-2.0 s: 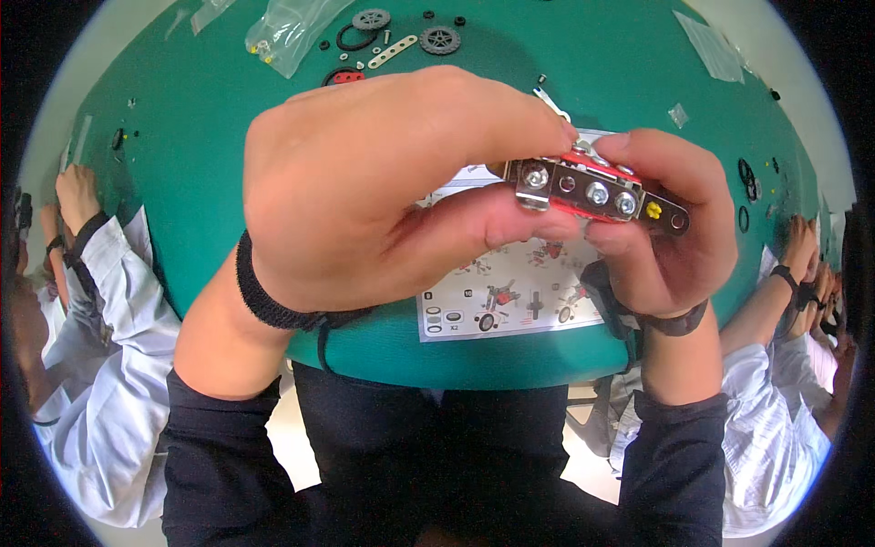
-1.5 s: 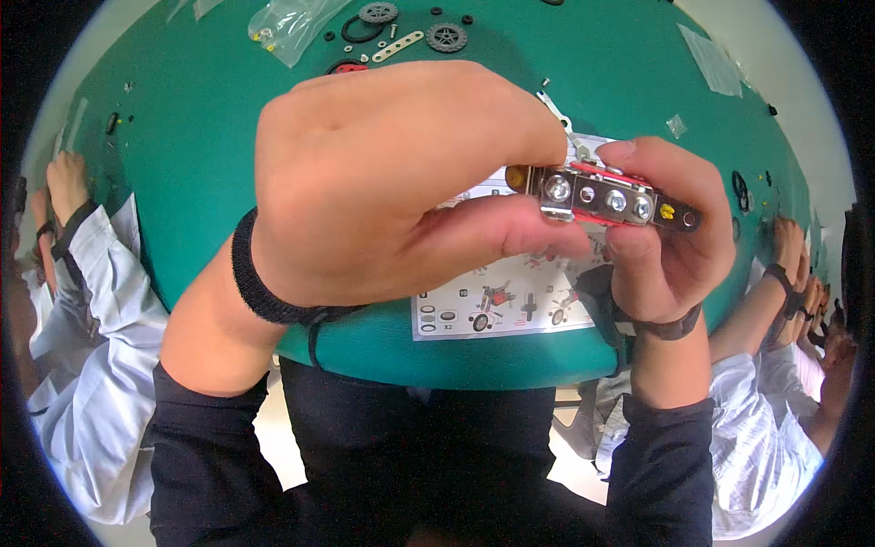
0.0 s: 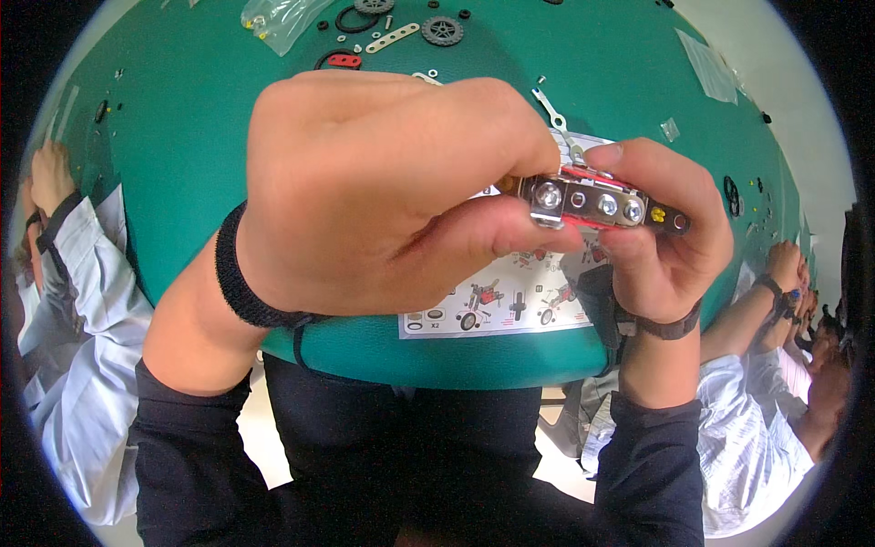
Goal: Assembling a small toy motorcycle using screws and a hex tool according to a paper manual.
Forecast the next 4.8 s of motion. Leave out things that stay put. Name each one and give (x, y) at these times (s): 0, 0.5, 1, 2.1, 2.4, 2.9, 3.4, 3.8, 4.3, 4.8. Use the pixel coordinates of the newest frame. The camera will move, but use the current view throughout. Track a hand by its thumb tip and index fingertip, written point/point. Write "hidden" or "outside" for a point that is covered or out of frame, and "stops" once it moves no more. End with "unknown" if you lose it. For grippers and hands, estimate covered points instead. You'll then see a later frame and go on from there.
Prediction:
red and silver toy motorcycle assembly: (592, 201) (591, 207) (610, 188) (514, 145) (527, 133) (529, 125) (512, 95) (506, 108) (512, 106) (515, 131)
paper instruction manual: (506, 256) (506, 256) (506, 256) (506, 256) (506, 256) (506, 256) (506, 256) (506, 256) (506, 256) (498, 223)
thin metal hex tool: hidden hidden hidden (640, 121) (620, 142) hidden hidden hidden hidden hidden
left hand: (543, 240)/(516, 172) (532, 238)/(515, 165) (533, 233)/(531, 138) (526, 119)/(517, 100) (504, 70)/(518, 69) (536, 98)/(530, 74) (527, 80)/(492, 51) (510, 101)/(468, 69) (508, 96)/(465, 57) (522, 123)/(484, 79)
right hand: (586, 269)/(603, 169) (577, 292)/(600, 171) (626, 263)/(614, 144) (621, 139)/(592, 93) (556, 208)/(569, 103) (527, 206)/(574, 72) (607, 130)/(603, 96) (593, 116)/(583, 136) (572, 231)/(598, 175) (560, 267)/(608, 230)

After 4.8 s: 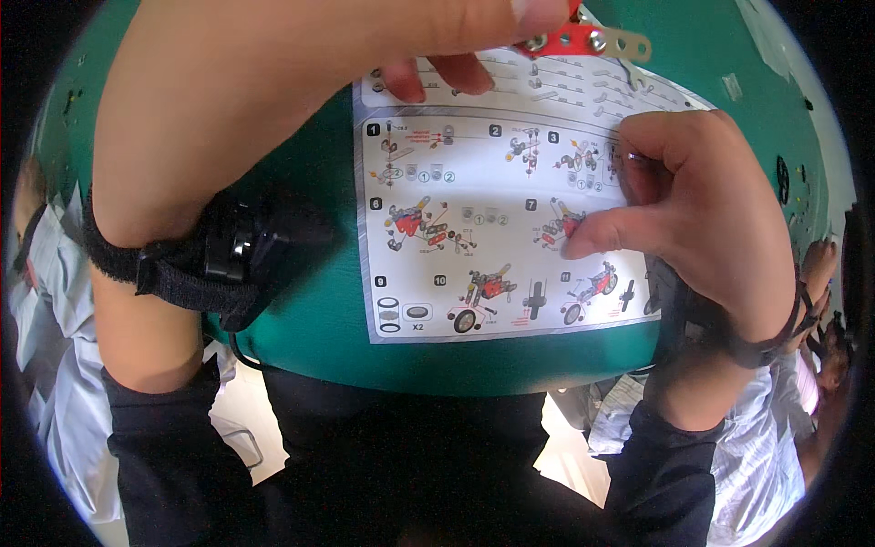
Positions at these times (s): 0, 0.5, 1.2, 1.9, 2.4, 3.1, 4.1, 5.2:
red and silver toy motorcycle assembly: (563, 25) (552, 50) (549, 60) (560, 69) (557, 15) (617, 99) (635, 43) (587, 78)
paper instruction manual: (528, 186) (558, 186) (550, 188) (536, 174) (592, 194) stops
thin metal hex tool: hidden hidden hidden hidden hidden (681, 96) (717, 73) (724, 89)
left hand: (580, 8)/outside (601, 45)/outside (658, 85)/(607, 4) (612, 71)/outside (543, 47)/outside (678, 102)/(710, 6) (671, 5)/(618, 4) outside/(595, 26)
right hand: (599, 242)/(670, 203) (705, 184)/(734, 148) (678, 187)/(709, 166) (693, 117)/(695, 126) (754, 80)/(738, 68) (691, 111)/(656, 129) (668, 48)/(642, 75) (668, 86)/(626, 67)

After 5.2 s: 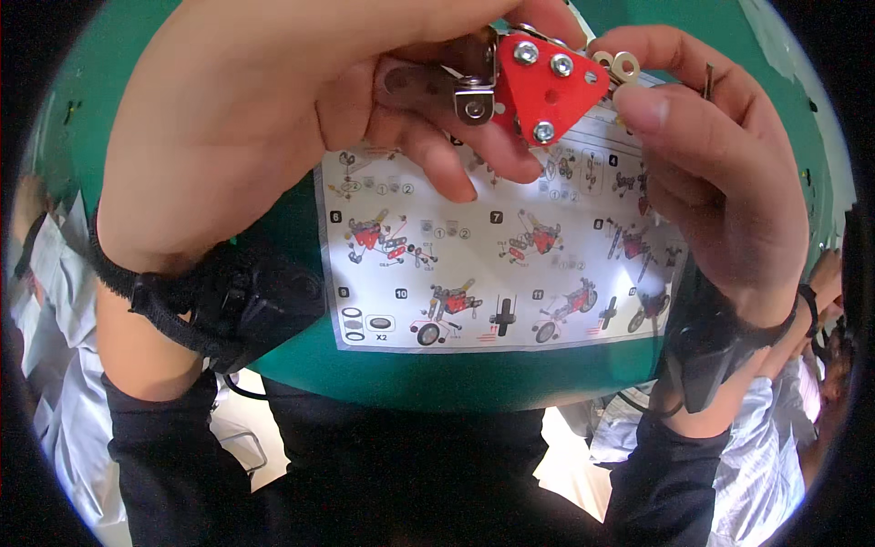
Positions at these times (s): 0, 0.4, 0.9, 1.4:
red and silver toy motorcycle assembly: (540, 88) (538, 98) (524, 79) (512, 33)
left hand: outside/(546, 26) outside/(543, 55) outside/(525, 46) outside/(527, 10)
right hand: (638, 86)/(596, 67) (685, 38)/(640, 73) (682, 27)/(679, 96) outside/(657, 40)

